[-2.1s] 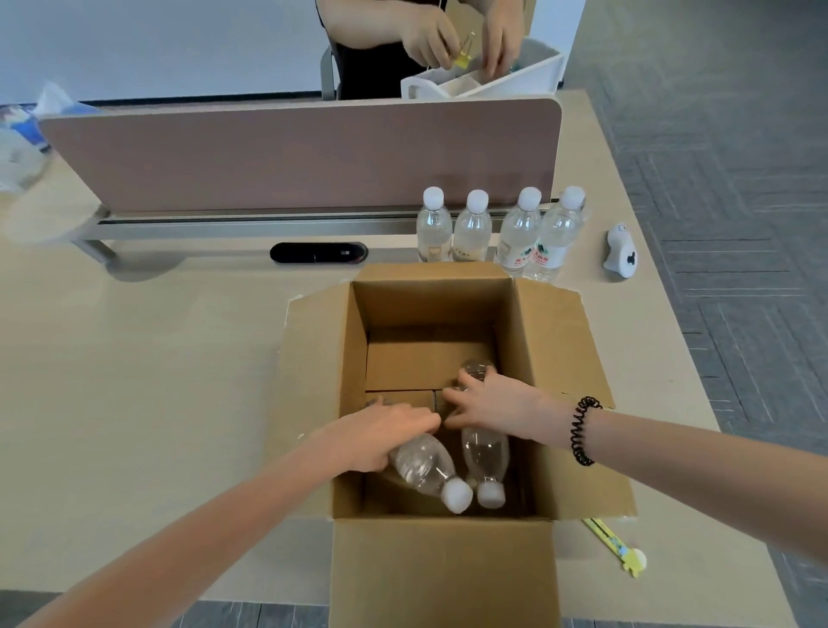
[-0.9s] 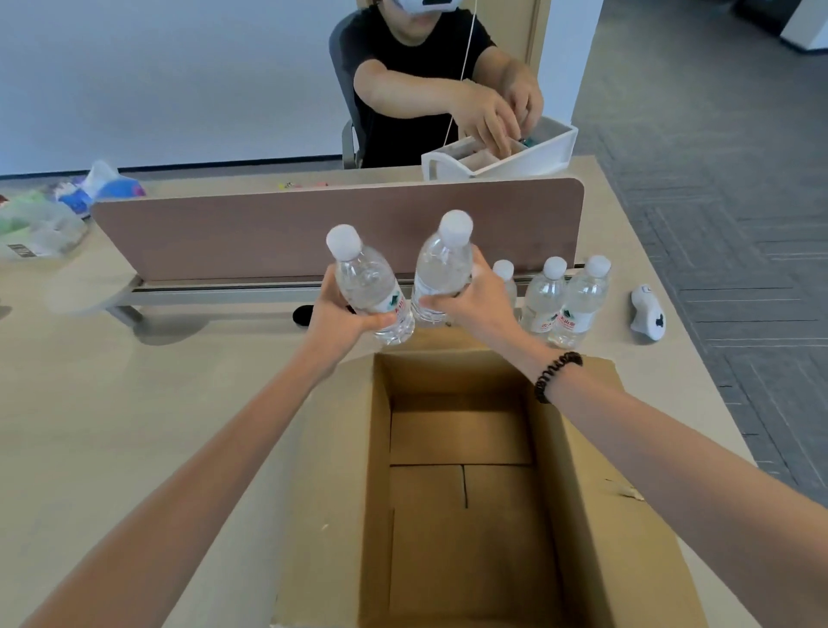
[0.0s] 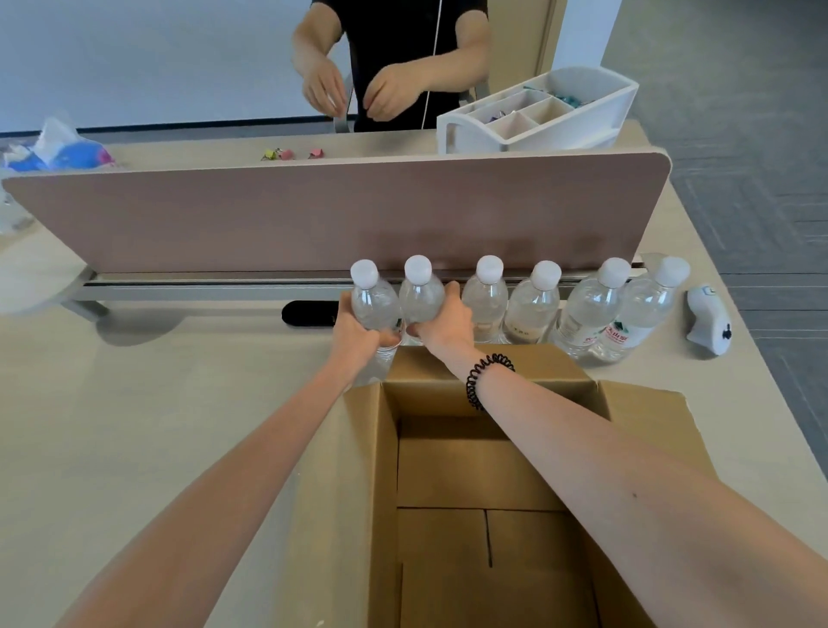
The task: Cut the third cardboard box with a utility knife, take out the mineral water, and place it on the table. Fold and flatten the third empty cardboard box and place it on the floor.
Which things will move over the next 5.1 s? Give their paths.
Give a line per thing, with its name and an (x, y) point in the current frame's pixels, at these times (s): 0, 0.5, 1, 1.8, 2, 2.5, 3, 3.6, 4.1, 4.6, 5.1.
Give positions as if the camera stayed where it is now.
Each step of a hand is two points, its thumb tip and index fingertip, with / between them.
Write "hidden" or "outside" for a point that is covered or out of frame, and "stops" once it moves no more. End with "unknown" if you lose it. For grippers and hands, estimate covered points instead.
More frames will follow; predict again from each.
brown cardboard box: (492, 511) (492, 511) (492, 511) (490, 533) (494, 538) (518, 582) (511, 577) (512, 578) (512, 610) outside outside
yellow utility knife: outside outside outside outside outside outside outside outside (750, 625) (739, 565) (654, 618)
left hand: (402, 341)/(371, 299) (405, 341)/(377, 296) (407, 339)/(372, 305) (414, 351)/(408, 383) (443, 378)/(445, 368) (621, 524)/(583, 477) (680, 606)/(632, 540) (669, 602)/(639, 566) (648, 612)/(622, 613) outside outside
right hand: (410, 327)/(438, 295) (413, 323)/(438, 313) (433, 323)/(451, 334) (492, 363)/(486, 365) (534, 397)/(519, 376) (710, 518)/(683, 488) outside/(765, 619) outside (732, 624)/(745, 626) (713, 572)/(702, 574) (626, 620)/outside

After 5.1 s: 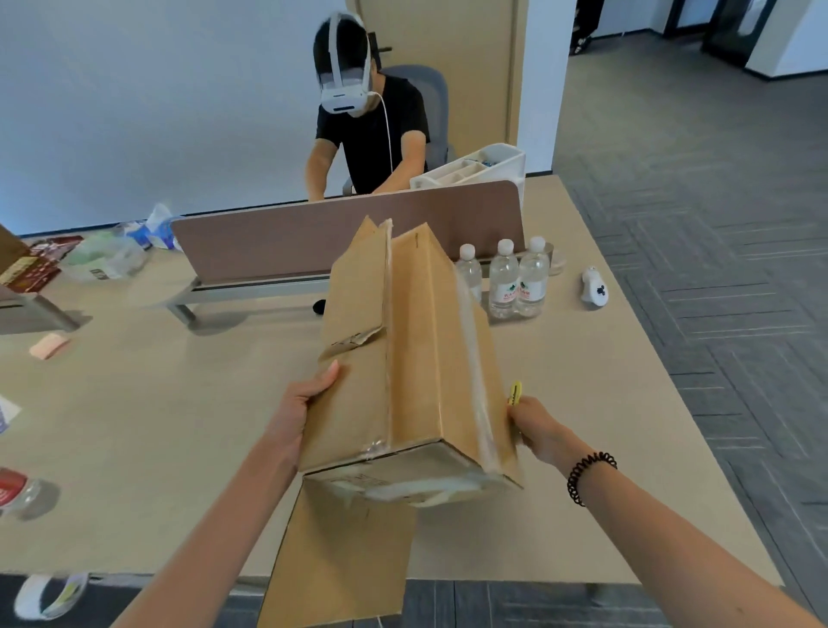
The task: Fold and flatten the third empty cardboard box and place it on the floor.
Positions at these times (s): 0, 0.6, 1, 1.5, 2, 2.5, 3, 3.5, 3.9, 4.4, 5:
brown cardboard box: (408, 369) (418, 391) (416, 431) (406, 445) (406, 440) (412, 437) stops
yellow utility knife: (516, 396) (533, 364) (507, 378) (473, 396) (426, 364) (415, 329) (407, 337) (396, 336) (399, 345) (401, 358) (403, 381)
left hand: (344, 371)/(364, 383) (318, 406)/(342, 414) (320, 482)/(335, 428) (316, 446)/(319, 423) (333, 398)/(346, 389) (376, 363)/(377, 338) stops
right hand: (508, 410)/(502, 416) (524, 374)/(512, 377) (505, 386)/(504, 387) (488, 415)/(485, 402) (432, 373)/(429, 355) (423, 339)/(413, 333) (410, 336)/(410, 332) (407, 340)/(404, 339) (398, 348)/(406, 354) (407, 363)/(409, 362) (408, 385)/(410, 375)

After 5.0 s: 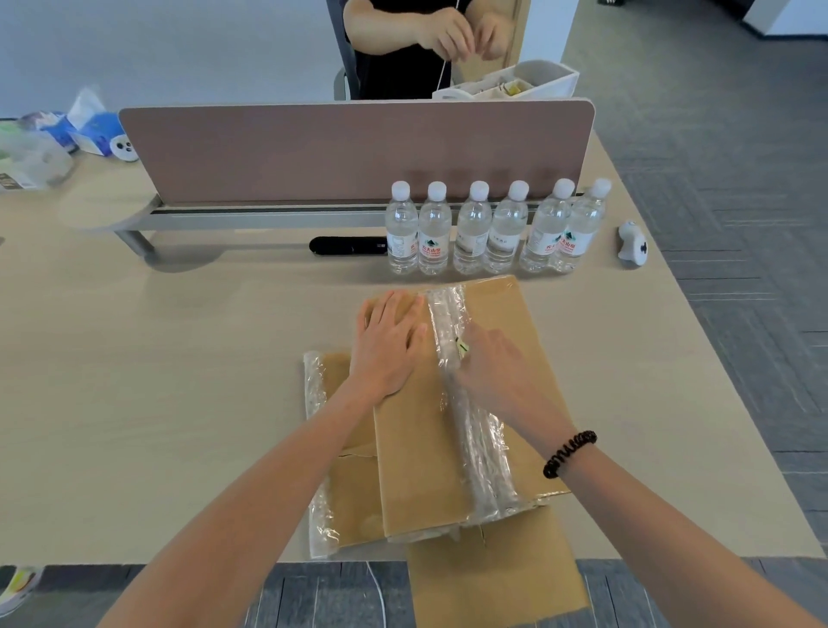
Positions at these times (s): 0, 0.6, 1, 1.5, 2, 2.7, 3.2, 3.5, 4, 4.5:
brown cardboard box: (471, 412) (471, 409) (469, 408) (470, 411) (469, 413) (474, 426) (478, 425) (477, 428) (478, 430) (486, 448)
yellow utility knife: (462, 347) (460, 299) (454, 294) (457, 324) (476, 398) (487, 431) (504, 483) (517, 517) (533, 540) (548, 522)
left hand: (418, 323)/(416, 296) (420, 317)/(414, 300) (435, 312)/(417, 297) (435, 310)/(419, 292) (436, 310)/(421, 294) (441, 433)/(441, 384) (441, 432)/(441, 383) (439, 428)/(440, 382) (438, 428)/(439, 383) (478, 520)/(450, 430)
right hand: (468, 352)/(466, 339) (464, 305)/(460, 300) (459, 299)/(458, 301) (459, 327)/(460, 324) (485, 400)/(478, 390) (499, 440)/(488, 422) (518, 504)/(508, 478) (523, 524)/(514, 500) (551, 558)/(525, 537) (564, 529)/(556, 490)

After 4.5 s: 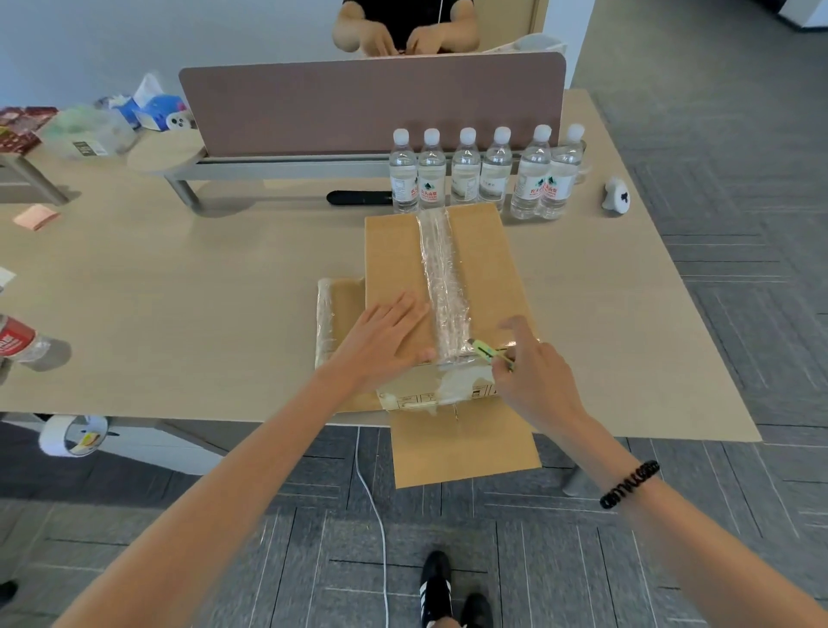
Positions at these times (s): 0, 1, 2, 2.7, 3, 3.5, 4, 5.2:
brown cardboard box: (448, 304) (445, 300) (446, 293) (447, 296) (445, 297) (443, 292) (443, 290) (437, 277)
yellow utility knife: (490, 352) (455, 372) (489, 359) (513, 349) (493, 324) (474, 253) (442, 189) (421, 195)
left hand: (435, 348)/(423, 300) (417, 361)/(375, 320) (426, 349)/(383, 324) (429, 353)/(388, 320) (433, 337)/(385, 309) (393, 284)/(383, 281) (406, 210)/(401, 211) (417, 214)/(397, 207)
right hand: (502, 355)/(498, 329) (459, 379)/(459, 370) (493, 369)/(497, 358) (517, 353)/(519, 347) (500, 325)/(500, 323) (480, 250)/(480, 253) (448, 184)/(449, 199) (425, 191)/(427, 193)

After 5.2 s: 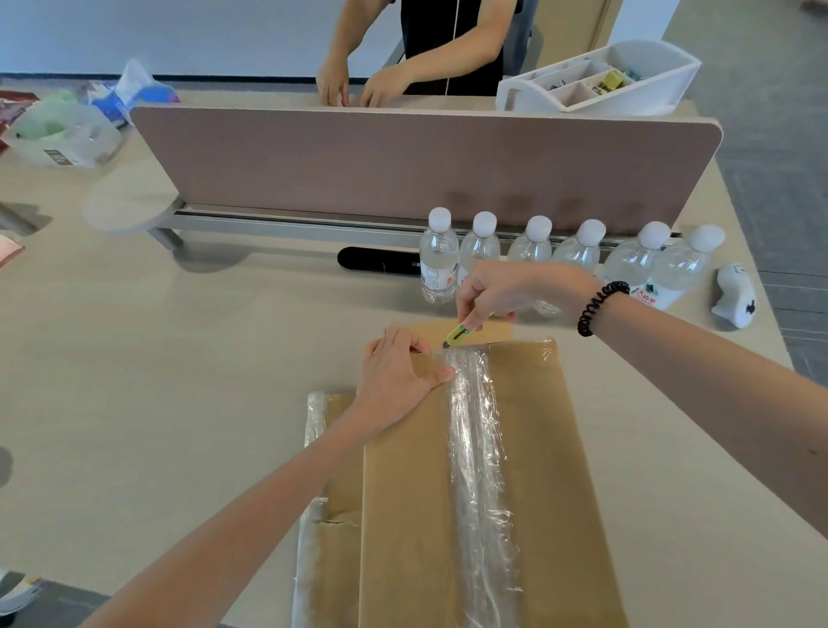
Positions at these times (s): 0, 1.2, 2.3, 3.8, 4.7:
yellow utility knife: (462, 330) (486, 309) (498, 326) (529, 321) (546, 318)
left hand: (453, 365)/(424, 348) (457, 367)/(430, 351) (461, 369)/(440, 352) (477, 362)/(464, 349) (456, 329)/(458, 345)
right hand: (467, 325)/(470, 327) (499, 313)/(500, 317) (496, 322)/(499, 327) (523, 323)/(526, 330) (526, 319)/(522, 321)

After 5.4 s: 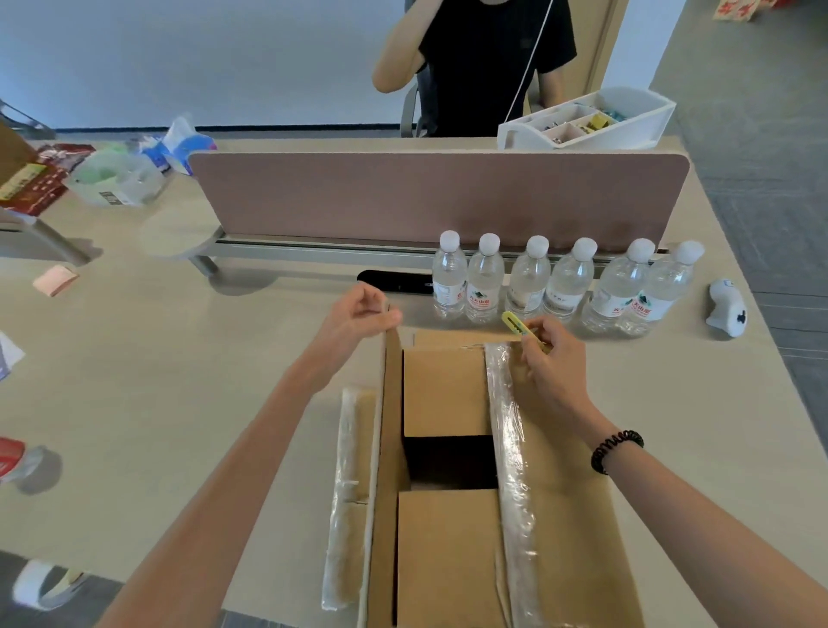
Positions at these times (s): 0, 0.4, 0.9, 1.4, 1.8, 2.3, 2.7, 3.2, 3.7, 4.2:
brown cardboard box: (489, 486) (481, 481) (497, 484) (489, 481) (488, 482) (488, 484) (494, 484) (500, 485) (507, 482) (511, 482)
yellow utility knife: (521, 328) (514, 337) (553, 336) (643, 391) (638, 437) (684, 458) (684, 458) (684, 458) (684, 458) hidden
left hand: (403, 316)/(386, 312) (322, 349)/(326, 342) (422, 360)/(384, 338) (436, 366)/(392, 341) (436, 365)/(396, 342) (436, 365)/(399, 343) (436, 364)/(399, 343) (436, 365)/(399, 343) (436, 365)/(398, 344) (411, 365)/(388, 369)
right hand: (525, 335)/(518, 332) (530, 343)/(517, 334) (543, 349)/(541, 338) (619, 394)/(621, 390) (624, 447)/(623, 435) (619, 358)/(621, 348) (490, 393)/(520, 347) (495, 377)/(517, 344) (609, 346)/(589, 311) (674, 401)/(684, 379)

